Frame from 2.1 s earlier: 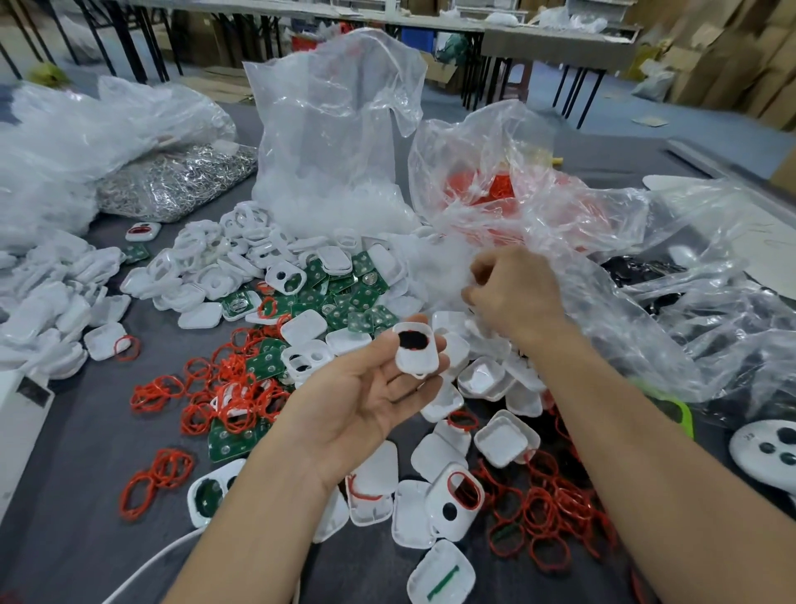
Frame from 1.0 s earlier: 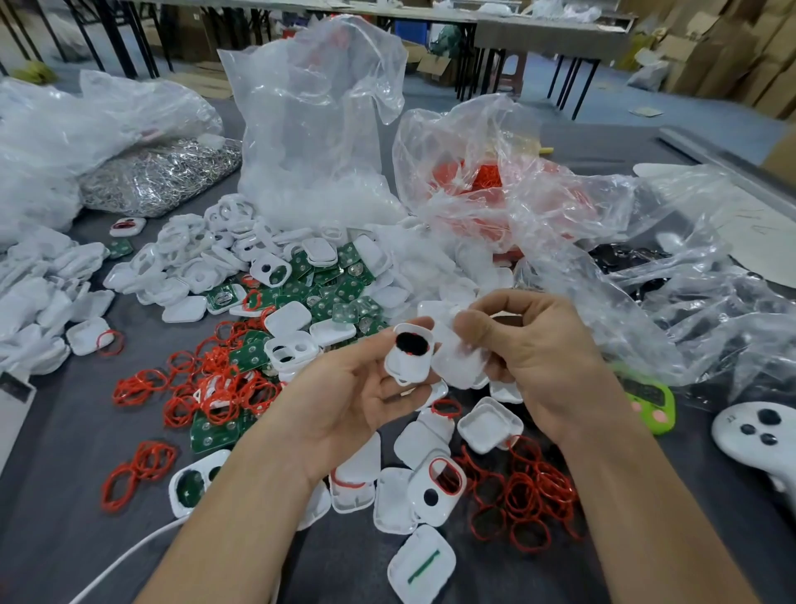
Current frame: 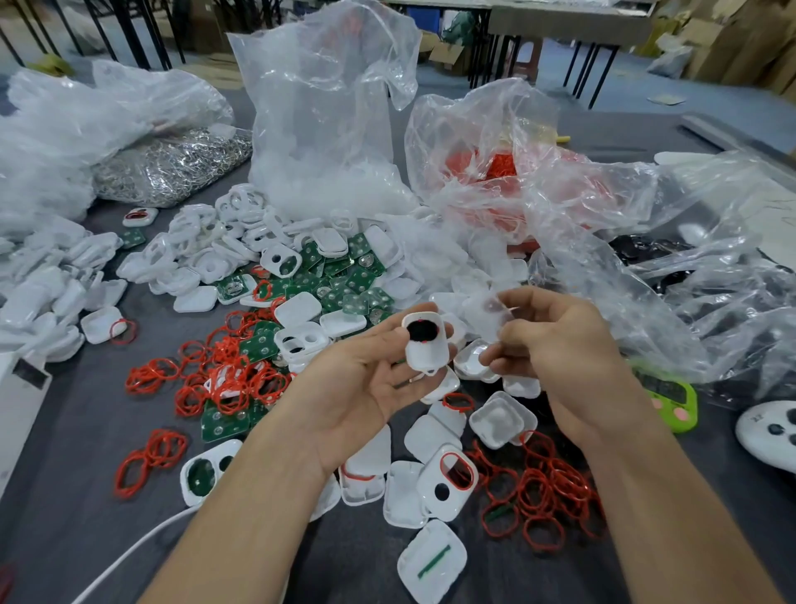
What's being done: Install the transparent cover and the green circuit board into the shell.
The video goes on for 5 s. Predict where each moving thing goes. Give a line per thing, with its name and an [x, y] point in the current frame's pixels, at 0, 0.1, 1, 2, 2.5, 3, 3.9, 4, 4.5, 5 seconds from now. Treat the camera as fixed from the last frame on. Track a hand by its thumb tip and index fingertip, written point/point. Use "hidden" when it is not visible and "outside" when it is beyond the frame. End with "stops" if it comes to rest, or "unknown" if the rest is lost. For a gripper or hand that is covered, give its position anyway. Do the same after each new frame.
white front shell with red-rimmed black window: [425, 341] [431, 342] [436, 350] [438, 348] [422, 351] [427, 353] [424, 359] [423, 360] [425, 359] [426, 337]
transparent plastic cover: [484, 315] [482, 317] [443, 347] [438, 347] [422, 350] [427, 352] [424, 359] [423, 360] [425, 359] [426, 336]
left hand: [417, 337]/[440, 312] [421, 343]/[447, 314] [435, 377]/[449, 322] [433, 366]/[447, 318] [419, 364]/[427, 324] [422, 345]/[430, 322] [423, 345]/[427, 327] [422, 347]/[427, 329] [424, 342]/[428, 325] [439, 370]/[443, 312]
right hand: [503, 335]/[487, 308] [495, 338]/[486, 321] [436, 325]/[449, 321] [459, 303]/[468, 289] [442, 345]/[438, 341] [440, 338]/[434, 337] [435, 356]/[433, 355] [435, 360]/[430, 355] [437, 358]/[434, 356] [452, 325]/[460, 331]

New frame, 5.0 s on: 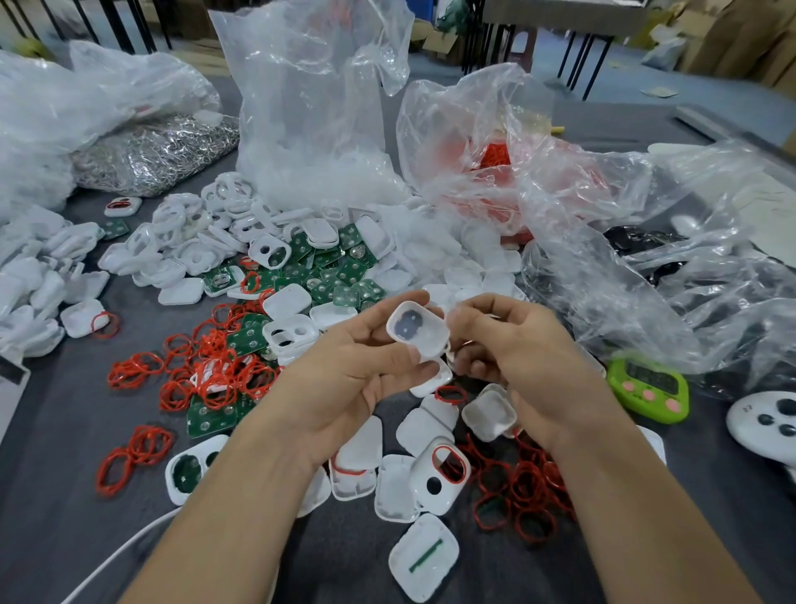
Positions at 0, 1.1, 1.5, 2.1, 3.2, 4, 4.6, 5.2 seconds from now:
white front shell with red-rimmed black window: [418, 330] [270, 264] [345, 296] [392, 319] [392, 341] [405, 380] stops
transparent plastic cover: [418, 329] [270, 263] [345, 295] [392, 318] [392, 339] hidden hidden hidden
green circuit board: hidden hidden [426, 302] [436, 320] [465, 331] [407, 376] stops
left hand: [431, 363]/[435, 304] [263, 268]/[289, 236] [338, 298]/[365, 270] [385, 322]/[411, 291] [383, 305]/[422, 307] [393, 305]/[449, 349] [393, 303]/[451, 350] [394, 305]/[453, 355]
right hand: [445, 317]/[452, 324] [360, 298]/[352, 282] [418, 319]/[418, 300] [448, 329]/[441, 296] [460, 332]/[453, 316] [409, 355]/[397, 352] stops

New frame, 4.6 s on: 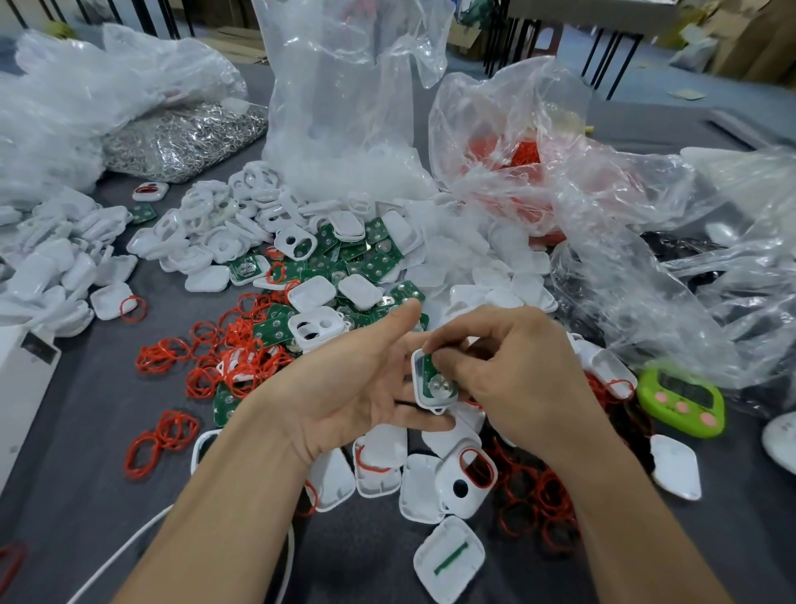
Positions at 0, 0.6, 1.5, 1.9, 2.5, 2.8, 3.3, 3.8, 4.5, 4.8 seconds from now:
white front shell with red-rimmed black window: [432, 380] [433, 383] [434, 382] [425, 364] [410, 353] [402, 352] [379, 329] [409, 350] stops
green circuit board: [437, 377] [435, 381] [434, 379] [427, 362] [409, 352] [400, 352] [378, 328] [408, 348] stops
white back cover: hidden hidden hidden hidden hidden hidden hidden [442, 320] [458, 329] [489, 340]
left hand: [425, 301]/[480, 351] [426, 303]/[482, 356] [442, 323]/[478, 353] [430, 368]/[467, 341] [419, 331]/[452, 323] [410, 335]/[444, 325] [384, 302]/[414, 296] [411, 315]/[444, 328] [423, 333]/[447, 329] [412, 345]/[435, 328]
right hand: [435, 355]/[426, 348] [437, 354]/[426, 351] [431, 353]/[433, 344] [470, 325]/[462, 319] [496, 310]/[488, 305] [539, 292]/[529, 286] [522, 296]/[492, 287] [453, 342]/[452, 317] [464, 361]/[436, 292] [500, 369]/[459, 318]

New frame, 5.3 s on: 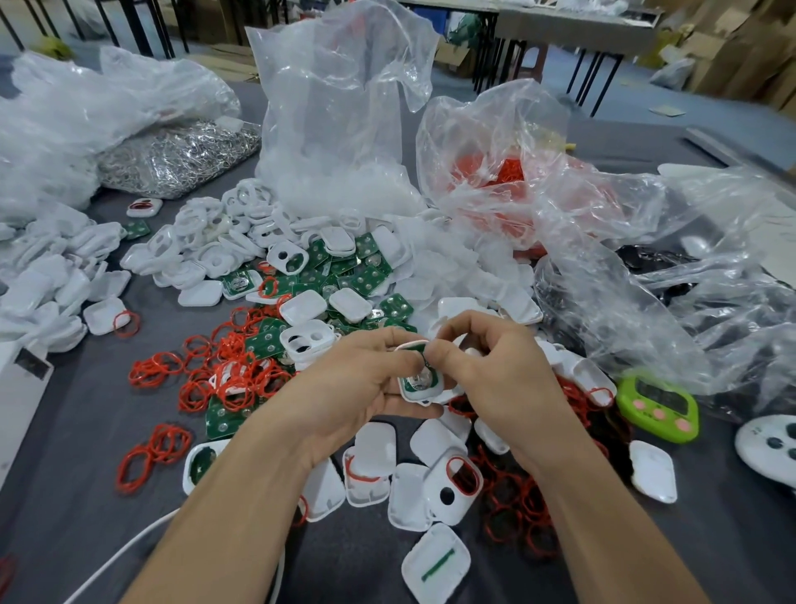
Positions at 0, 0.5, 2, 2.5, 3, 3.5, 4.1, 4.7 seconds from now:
white front shell with red-rimmed black window: [419, 371] [428, 363] [424, 355] [424, 358] [429, 371] [416, 385] [410, 382] [416, 378]
green circuit board: [420, 372] [427, 361] [424, 353] [424, 357] [429, 368] [413, 382] [408, 378] hidden
white back cover: [468, 350] hidden [489, 347] [488, 335] [474, 333] [437, 356] [435, 346] [427, 376]
left hand: [421, 367]/[437, 357] [420, 377]/[455, 348] [423, 373]/[449, 336] [424, 370]/[449, 341] [408, 316]/[450, 352] [423, 349]/[447, 351] [421, 354]/[437, 344] [395, 301]/[453, 355]
right hand: [427, 342]/[432, 348] [434, 339]/[448, 357] [474, 345]/[464, 324] [471, 305]/[484, 302] [459, 357]/[447, 289] [448, 357]/[407, 261] [412, 365]/[431, 324] [424, 396]/[415, 331]

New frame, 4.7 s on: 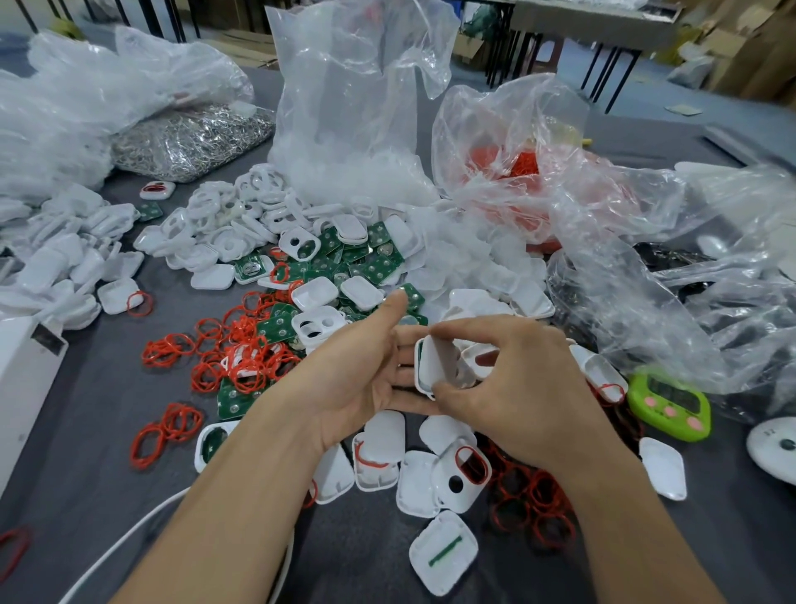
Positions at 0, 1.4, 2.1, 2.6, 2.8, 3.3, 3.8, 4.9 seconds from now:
white front shell with red-rimmed black window: [425, 367] [437, 352] [443, 348] [445, 352] [447, 354] [445, 338] stops
white back cover: [437, 365] [437, 350] [443, 346] [445, 351] [447, 353] [445, 337] stops
left hand: [406, 290]/[462, 346] [429, 361]/[451, 331] [435, 350]/[456, 324] [449, 335]/[462, 315] [452, 333]/[465, 314] [440, 326]/[454, 316] [442, 329]/[453, 314] [446, 338]/[450, 309]
right hand: [434, 385]/[426, 320] [471, 326]/[463, 316] [458, 330]/[441, 330] [461, 335]/[449, 326] [459, 334]/[449, 326] [456, 336]/[451, 312] [462, 329]/[460, 315] [457, 336]/[453, 314]

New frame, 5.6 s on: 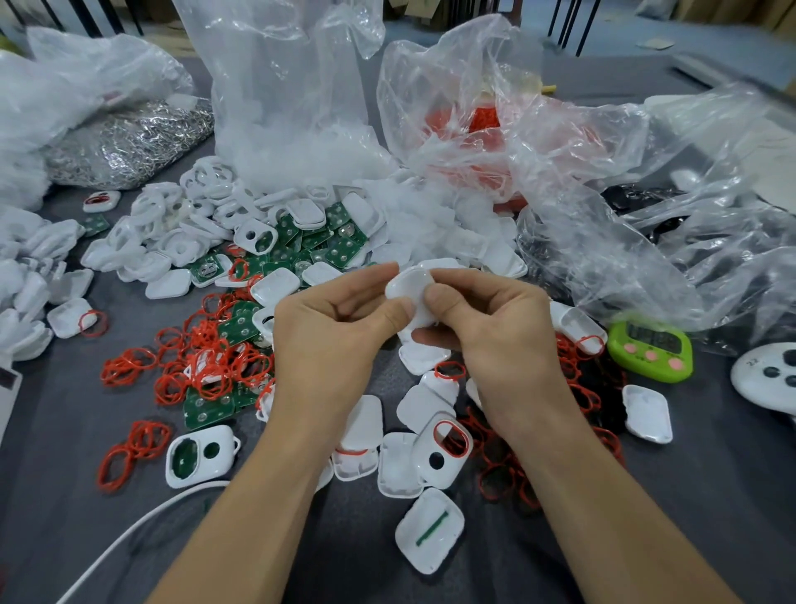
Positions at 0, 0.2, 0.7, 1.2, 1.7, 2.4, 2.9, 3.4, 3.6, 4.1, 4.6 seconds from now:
white front shell with red-rimmed black window: [412, 296] [424, 299] [419, 307] [412, 309] [420, 306] [413, 305] [409, 317] [416, 308] [412, 312] [406, 321] [417, 300]
white back cover: [412, 296] [429, 299] [426, 300] [423, 301] [421, 301] [417, 298] hidden hidden hidden hidden hidden
left hand: [406, 305]/[398, 270] [421, 317]/[413, 267] [408, 303]/[420, 280] [405, 299]/[408, 273] [419, 316]/[398, 295] [416, 313]/[390, 308] [408, 322]/[384, 328] [413, 314]/[393, 303] [411, 317]/[391, 299] [409, 326]/[387, 313] [409, 307]/[398, 293]
right hand: [424, 291]/[418, 280] [431, 293]/[410, 291] [431, 290]/[386, 318] [417, 299]/[388, 307] [428, 319]/[399, 289] [421, 316]/[397, 289] [420, 335]/[395, 310] [416, 324]/[405, 322] [414, 337]/[423, 349] [410, 339]/[437, 360] [406, 321]/[409, 330]

